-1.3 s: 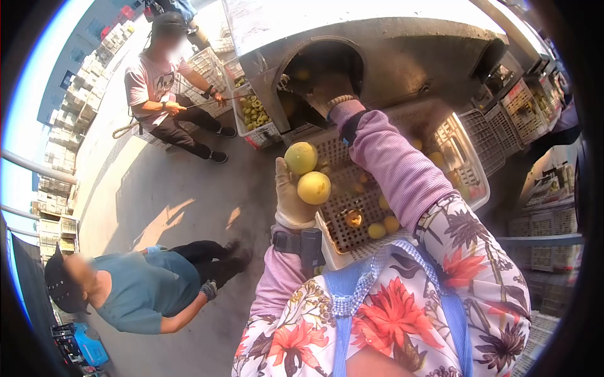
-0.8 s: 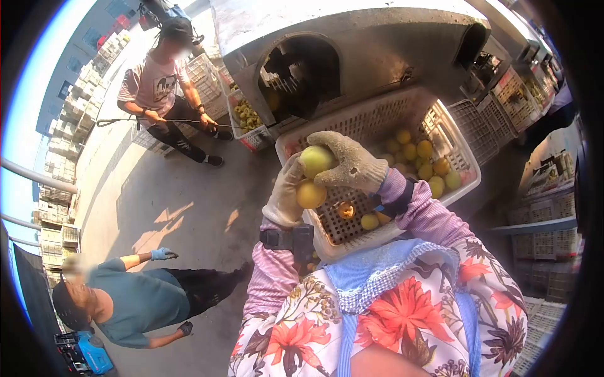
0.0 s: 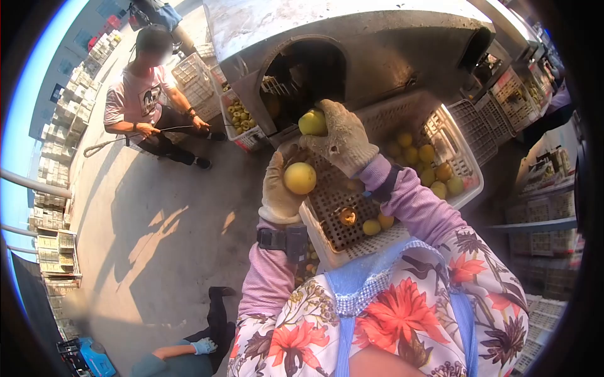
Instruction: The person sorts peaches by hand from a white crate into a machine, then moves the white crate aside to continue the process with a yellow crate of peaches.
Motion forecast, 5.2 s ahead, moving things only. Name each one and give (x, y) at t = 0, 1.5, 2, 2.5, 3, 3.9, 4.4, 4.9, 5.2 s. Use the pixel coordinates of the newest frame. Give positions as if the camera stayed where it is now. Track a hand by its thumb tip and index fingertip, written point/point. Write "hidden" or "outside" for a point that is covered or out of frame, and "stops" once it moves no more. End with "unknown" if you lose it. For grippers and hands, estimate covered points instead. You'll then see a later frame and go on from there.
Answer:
yellow peach: hidden hidden hidden hidden (399, 127) (364, 171) (344, 146) hidden hidden
green-yellow peach: hidden hidden hidden hidden (413, 148) (341, 196) (320, 193) (298, 178) (309, 186)
orange-yellow peach: hidden hidden hidden hidden (375, 143) (308, 198) (283, 201) (266, 190) (272, 191)
pale green blemished peach: hidden hidden hidden hidden (384, 168) (327, 228) (307, 228) (291, 212) (297, 217)
left hand: (279, 157)/(294, 147) (324, 162)/(326, 152) (395, 196)/(392, 176) (391, 199)/(387, 183) (367, 143)/(389, 144) (291, 216)/(317, 190) (274, 221)/(294, 188) (250, 206)/(279, 175) (255, 210)/(285, 177)
right hand: (309, 149)/(317, 116) (284, 96)/(292, 87) (410, 161)/(410, 153) (418, 154)/(412, 146) (413, 131)/(401, 122) (383, 166)/(362, 148) (356, 135)/(338, 129) (271, 94)/(286, 81) (311, 194)/(303, 162)

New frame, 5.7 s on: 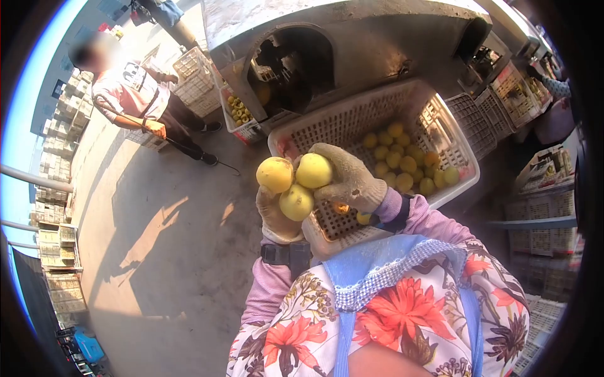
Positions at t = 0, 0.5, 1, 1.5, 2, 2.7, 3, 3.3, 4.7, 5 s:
green-yellow peach: (313, 171) (316, 159) (308, 136) (271, 54) hidden hidden hidden hidden hidden hidden
orange-yellow peach: (275, 174) (281, 169) (277, 151) (282, 142) (308, 153) (315, 143) (292, 100) (283, 86) hidden hidden
pale green blemished peach: (296, 202) (299, 197) (294, 180) (297, 174) (311, 194) (304, 177) (289, 168) (278, 161) (282, 75) hidden
left hand: (253, 190)/(281, 168) (264, 181)/(288, 161) (265, 156)/(286, 144) (280, 152)/(282, 140) (308, 167)/(293, 145) (289, 147)/(296, 139) (265, 149)/(277, 140) (254, 153)/(264, 139) (292, 154)/(287, 143) (362, 200)/(354, 190)
right hand: (315, 197)/(312, 152) (316, 187)/(317, 141) (303, 149)/(313, 113) (271, 80)/(286, 67) (320, 143)/(303, 136) (306, 149)/(313, 123) (282, 116)/(297, 97) (274, 92)/(282, 74) (270, 84)/(282, 73) (364, 122)/(357, 113)

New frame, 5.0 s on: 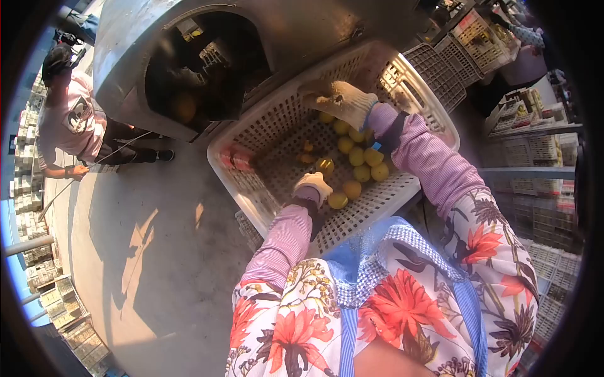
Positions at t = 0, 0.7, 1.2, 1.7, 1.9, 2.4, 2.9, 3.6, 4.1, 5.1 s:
yellow peach: hidden hidden (326, 135) (304, 126) (296, 153) (212, 101) hidden hidden hidden hidden
green-yellow peach: hidden hidden (345, 145) (323, 161) (317, 191) (251, 198) (240, 183) (255, 183) (258, 176) hidden
golden yellow peach: hidden hidden (296, 145) (288, 177) (281, 205) (225, 225) (215, 208) (225, 227) (231, 210) (222, 183)
pale yellow peach: hidden hidden (307, 163) (306, 209) (302, 236) (254, 249) (246, 232) (258, 253) (260, 242) (249, 211)
left hand: (330, 189)/(319, 178) (332, 179)/(329, 166) (284, 145)/(300, 141) (266, 190)/(304, 172) (253, 220)/(291, 194) (208, 237)/(241, 202) (189, 225)/(222, 185) (211, 246)/(232, 186) (218, 224)/(243, 176) (200, 192)/(220, 172)
right hand: (315, 112)/(304, 100) (354, 139)/(347, 133) (329, 145)/(327, 142) (304, 134)/(296, 110) (294, 160)/(282, 127) (203, 115)/(216, 85) (247, 211)/(227, 163) (262, 208)/(244, 159) (268, 203)/(248, 156) (191, 95)/(194, 80)

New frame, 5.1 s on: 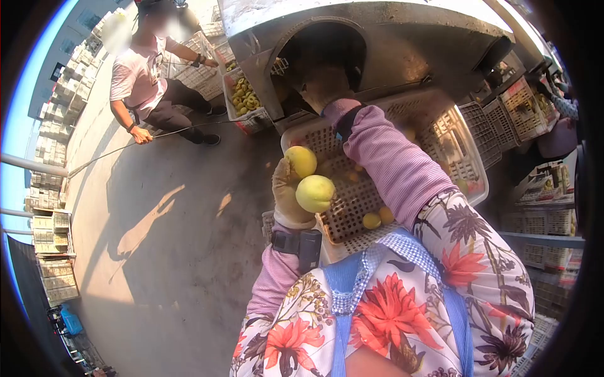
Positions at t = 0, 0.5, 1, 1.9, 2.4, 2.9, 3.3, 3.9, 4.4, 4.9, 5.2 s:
golden yellow peach: (300, 162) (328, 177) (335, 150) hidden hidden hidden hidden hidden hidden hidden hidden
pale yellow peach: (315, 193) (332, 218) (334, 193) (317, 171) (330, 102) (308, 73) hidden hidden hidden hidden hidden
torn yellow peach: hidden hidden hidden hidden hidden hidden hidden hidden hidden (405, 117) (388, 143)
green-yellow peach: hidden hidden hidden hidden hidden hidden hidden hidden hidden (413, 140) (395, 175)
cut-open yellow peach: hidden hidden hidden hidden hidden hidden hidden hidden hidden (375, 146) (366, 175)
pale green peach: hidden hidden hidden hidden hidden hidden hidden hidden hidden (375, 175) (369, 211)
left hand: (278, 162)/(301, 153) (307, 174)/(324, 163) (307, 150)/(331, 142) (302, 163)/(306, 149) (296, 146)/(292, 130) (298, 155)/(291, 144) (327, 160)/(325, 147) (385, 172)/(389, 160) (379, 191)/(385, 174) (361, 147)/(378, 146) (341, 188)/(361, 172)
right hand: (295, 81)/(300, 72) (334, 196)/(323, 157) (331, 167)/(334, 129) (316, 165)/(312, 139) (325, 117)/(335, 110) (301, 79)/(312, 61) (359, 118)/(359, 103) (413, 144)/(412, 134) (391, 150)/(392, 148) (415, 115)/(396, 115) (402, 135)/(384, 128)

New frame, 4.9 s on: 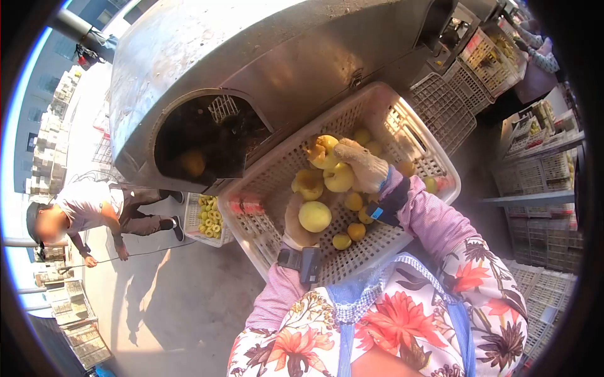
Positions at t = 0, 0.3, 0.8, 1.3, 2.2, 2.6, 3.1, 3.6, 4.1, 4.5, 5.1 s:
torn yellow peach: (324, 152) (300, 199) (280, 237) (264, 231) hidden hidden hidden hidden hidden hidden hidden
green-yellow peach: (339, 176) (319, 230) (261, 247) (242, 242) (225, 245) (233, 189) hidden hidden hidden hidden hidden
cut-open yellow peach: (308, 184) (296, 228) (239, 257) (225, 252) (200, 260) (213, 258) (217, 238) (235, 219) (234, 194) (210, 147) hidden
pale green peach: (314, 216) (309, 261) (266, 280) (252, 273) (230, 284) (239, 283) (240, 271) (259, 255) (245, 230) (245, 230) (235, 237)
left hand: (290, 193)/(313, 181) (271, 250)/(293, 223) (228, 279)/(240, 249) (212, 274)/(230, 238) (242, 283)/(202, 250) (199, 276)/(219, 240) (201, 255)/(221, 228) (229, 236)/(236, 213) (219, 197)/(229, 183) (221, 212)/(221, 202) (216, 233)/(221, 213)
right hand: (331, 149)/(315, 150) (310, 190)/(295, 180) (273, 233)/(269, 220) (259, 236)/(255, 210) (208, 223)/(191, 176) (231, 216)/(235, 175) (188, 176)/(201, 142) (234, 249)/(235, 199) (239, 212)/(230, 182) (209, 158)/(213, 133) (248, 260)/(231, 223)

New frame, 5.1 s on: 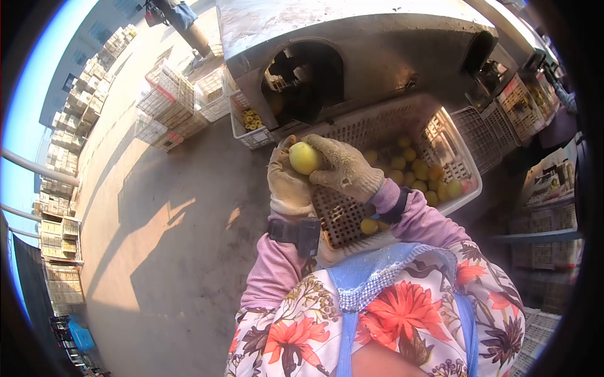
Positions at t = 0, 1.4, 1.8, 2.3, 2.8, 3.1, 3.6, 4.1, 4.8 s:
orange peach piece: hidden hidden hidden hidden (316, 167) (226, 145) (287, 229) hidden hidden
pale yellow peach: hidden hidden hidden hidden hidden hidden hidden (360, 175) (346, 196)
left hand: (288, 151)/(295, 139) (324, 162)/(326, 153) (370, 176)/(369, 170) (372, 163)/(373, 158) (309, 163)/(316, 149) (219, 144)/(219, 141) (258, 223)/(247, 219) (346, 161)/(356, 155) (346, 170)/(344, 161)
right hand: (313, 175)/(309, 142) (290, 90)/(302, 82) (406, 152)/(408, 142) (399, 176)/(386, 159) (398, 180)/(389, 166) (401, 167)/(403, 163) (393, 164)/(397, 166) (366, 195)/(352, 157) (353, 184)/(352, 150)

